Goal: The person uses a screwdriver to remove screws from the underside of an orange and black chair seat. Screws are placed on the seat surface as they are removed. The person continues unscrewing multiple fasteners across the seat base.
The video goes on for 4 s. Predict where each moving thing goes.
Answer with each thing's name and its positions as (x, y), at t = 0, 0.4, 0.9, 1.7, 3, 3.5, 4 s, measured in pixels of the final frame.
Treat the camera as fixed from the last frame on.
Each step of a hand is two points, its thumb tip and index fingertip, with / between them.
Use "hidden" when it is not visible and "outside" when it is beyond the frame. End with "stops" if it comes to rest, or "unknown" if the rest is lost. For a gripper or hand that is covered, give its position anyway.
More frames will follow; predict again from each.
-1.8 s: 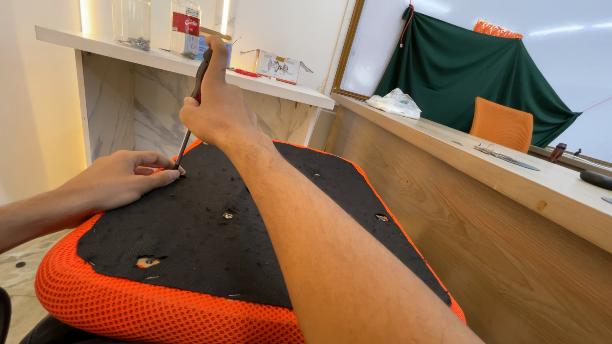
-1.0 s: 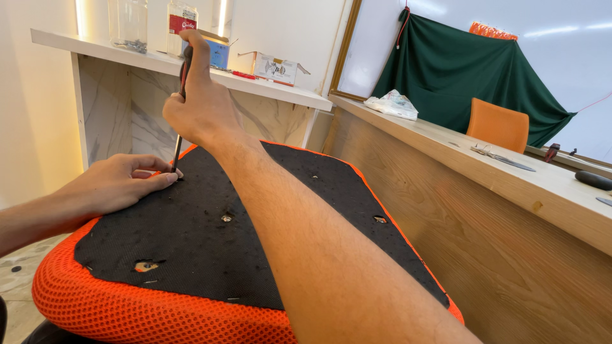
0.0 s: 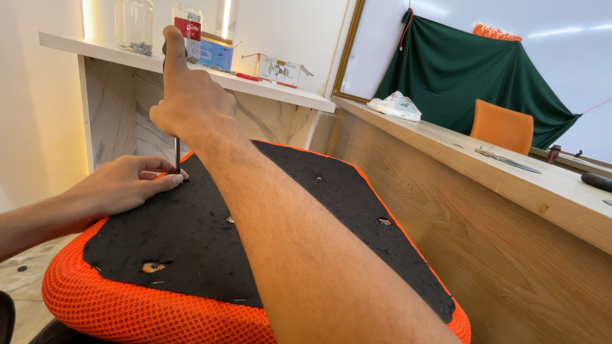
red and black screwdriver: (171, 100) (184, 101) (190, 103) (194, 107) (178, 102) (187, 104) (198, 108)
right hand: (169, 111)/(173, 28) (173, 105)/(186, 33) (179, 106)/(201, 42) (182, 109)/(204, 44) (177, 111)/(184, 36) (176, 107)/(199, 41) (191, 104)/(219, 43)

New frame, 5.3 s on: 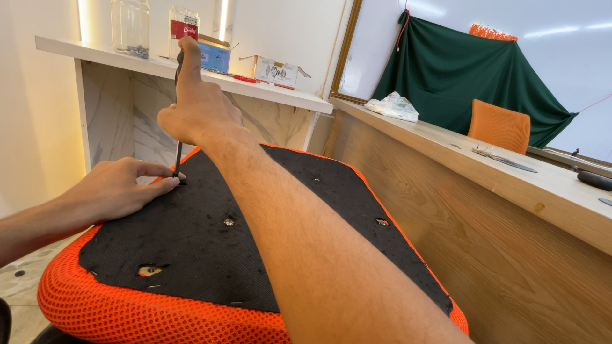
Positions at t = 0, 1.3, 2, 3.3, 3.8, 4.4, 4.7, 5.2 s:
red and black screwdriver: (179, 105) (179, 105) (180, 108) (179, 105) (190, 107) (198, 112) (191, 108) (156, 103)
right hand: (173, 112)/(186, 33) (176, 112)/(183, 37) (172, 110)/(188, 42) (174, 112)/(189, 38) (184, 110)/(204, 49) (183, 98)/(216, 53) (175, 102)/(205, 52) (145, 102)/(152, 34)

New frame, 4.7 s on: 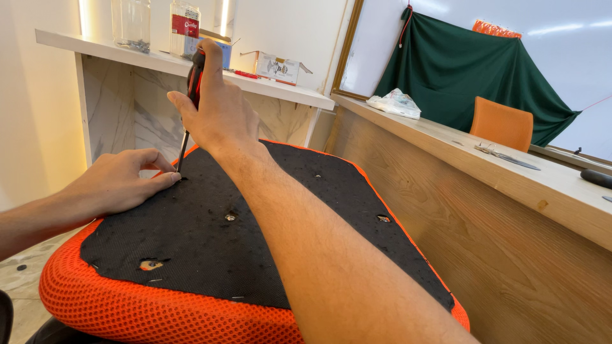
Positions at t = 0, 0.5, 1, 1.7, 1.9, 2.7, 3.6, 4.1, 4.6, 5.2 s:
red and black screwdriver: (191, 103) (156, 98) (194, 102) (197, 110) (204, 109) (213, 114) (216, 88) (203, 110) (221, 119) (209, 116)
small dark screw with washer: (179, 175) (176, 173) (179, 174) (180, 175) (180, 177) (178, 177) (182, 162) (174, 175) (172, 174) (171, 179)
left hand: (175, 178)/(168, 175) (175, 178)/(170, 175) (175, 179)/(174, 175) (178, 180)/(174, 175) (177, 180)/(174, 175) (170, 178)/(181, 167) (176, 166)/(180, 154) (169, 177)/(173, 167) (167, 176)/(172, 165) (163, 177)/(170, 168)
right hand: (175, 96)/(205, 46) (145, 96)/(152, 27) (186, 104)/(205, 42) (181, 107)/(214, 52) (196, 106)/(228, 50) (200, 103)/(236, 64) (202, 78)/(233, 26) (187, 111)/(223, 61) (214, 109)/(248, 72) (195, 114)/(230, 68)

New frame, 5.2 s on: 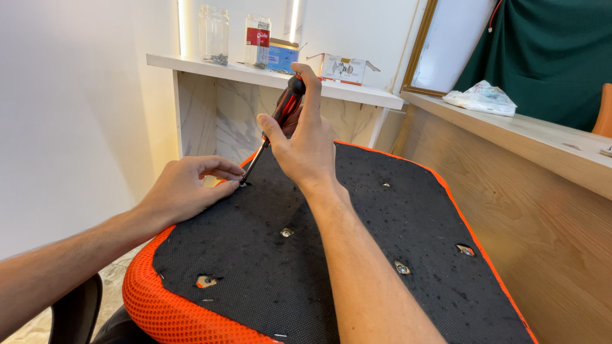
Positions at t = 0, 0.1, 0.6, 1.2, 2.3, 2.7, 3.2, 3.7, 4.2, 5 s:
red and black screwdriver: (277, 119) (279, 122) (281, 125) (284, 128) (267, 123) (274, 125) (276, 127) (277, 127) (266, 124) (261, 124)
left hand: (234, 182)/(240, 172) (234, 184)/(239, 173) (234, 189)/(238, 170) (228, 185)/(232, 191) (252, 198)/(243, 183) (251, 200)/(234, 181) (252, 197)/(232, 195) (251, 197)/(233, 192) (249, 200)/(236, 177) (248, 200)/(237, 179)
right hand: (264, 119)/(299, 67) (263, 118)/(298, 75) (269, 121)/(301, 74) (274, 127)/(305, 79) (262, 122)/(282, 69) (268, 124)/(293, 77) (267, 125)/(295, 77) (265, 124)/(296, 81) (254, 126)/(278, 77) (245, 127)/(268, 77)

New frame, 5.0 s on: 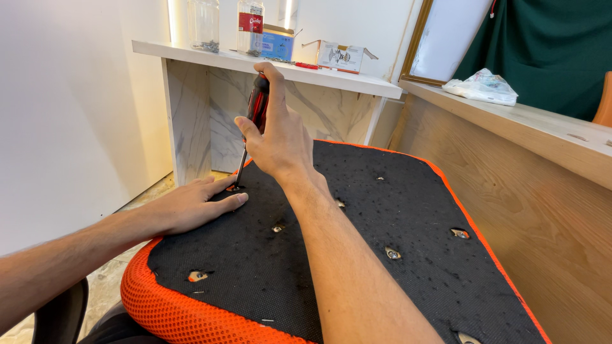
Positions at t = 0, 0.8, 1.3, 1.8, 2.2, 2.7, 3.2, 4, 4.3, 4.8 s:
red and black screwdriver: (254, 118) (260, 119) (255, 119) (265, 122) (259, 120) (261, 119) (331, 145) (296, 161) (254, 166) (243, 165)
left hand: (242, 198)/(231, 176) (243, 197)/(233, 176) (245, 197)/(233, 178) (243, 200)/(235, 178) (243, 200)/(235, 177) (242, 199)/(233, 176) (252, 193)/(241, 169) (249, 190)/(244, 165) (255, 187)/(242, 172) (248, 176)/(234, 178)
right hand: (237, 122)/(260, 69) (249, 117)/(271, 68) (235, 118)/(266, 72) (251, 117)/(278, 73) (241, 116)/(270, 73) (242, 114)/(269, 69) (342, 132)/(374, 142) (311, 133)/(334, 139) (270, 140)/(303, 135) (343, 139)/(375, 124)

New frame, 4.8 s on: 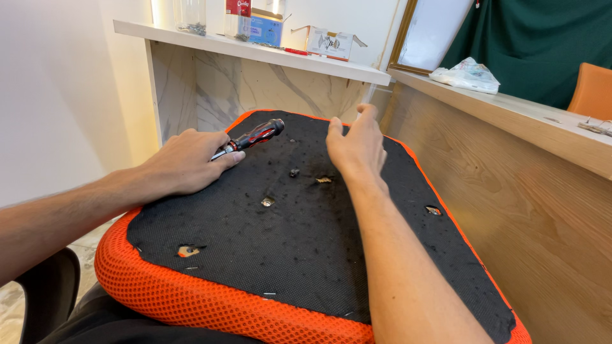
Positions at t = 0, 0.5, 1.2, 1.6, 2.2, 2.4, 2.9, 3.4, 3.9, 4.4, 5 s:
red and black screwdriver: (234, 145) (227, 147) (216, 151) (216, 141) (174, 165) (176, 166) (178, 162) (191, 145) (201, 149) (196, 151) (201, 153)
orange and black chair seat: (296, 208) (296, 208) (296, 208) (296, 208) (285, 205) (284, 204) (294, 208) (302, 212) (306, 214) (309, 218) (315, 219)
left hand: (239, 156)/(225, 158) (231, 160)/(218, 160) (220, 162)/(207, 163) (221, 151)/(207, 162) (165, 170)/(182, 193) (174, 176)/(183, 196) (169, 179)/(181, 197) (189, 155)/(192, 173) (199, 158)/(202, 177) (195, 156)/(200, 174) (197, 158)/(206, 180)
right hand: (335, 121)/(366, 106) (284, 146)/(292, 143) (283, 164)/(290, 163) (286, 164)/(295, 164) (332, 201)/(341, 207) (375, 206)/(379, 216) (448, 203)/(451, 204) (485, 186)/(492, 192) (325, 221)/(328, 218) (220, 211)/(227, 203) (224, 218)/(225, 208)

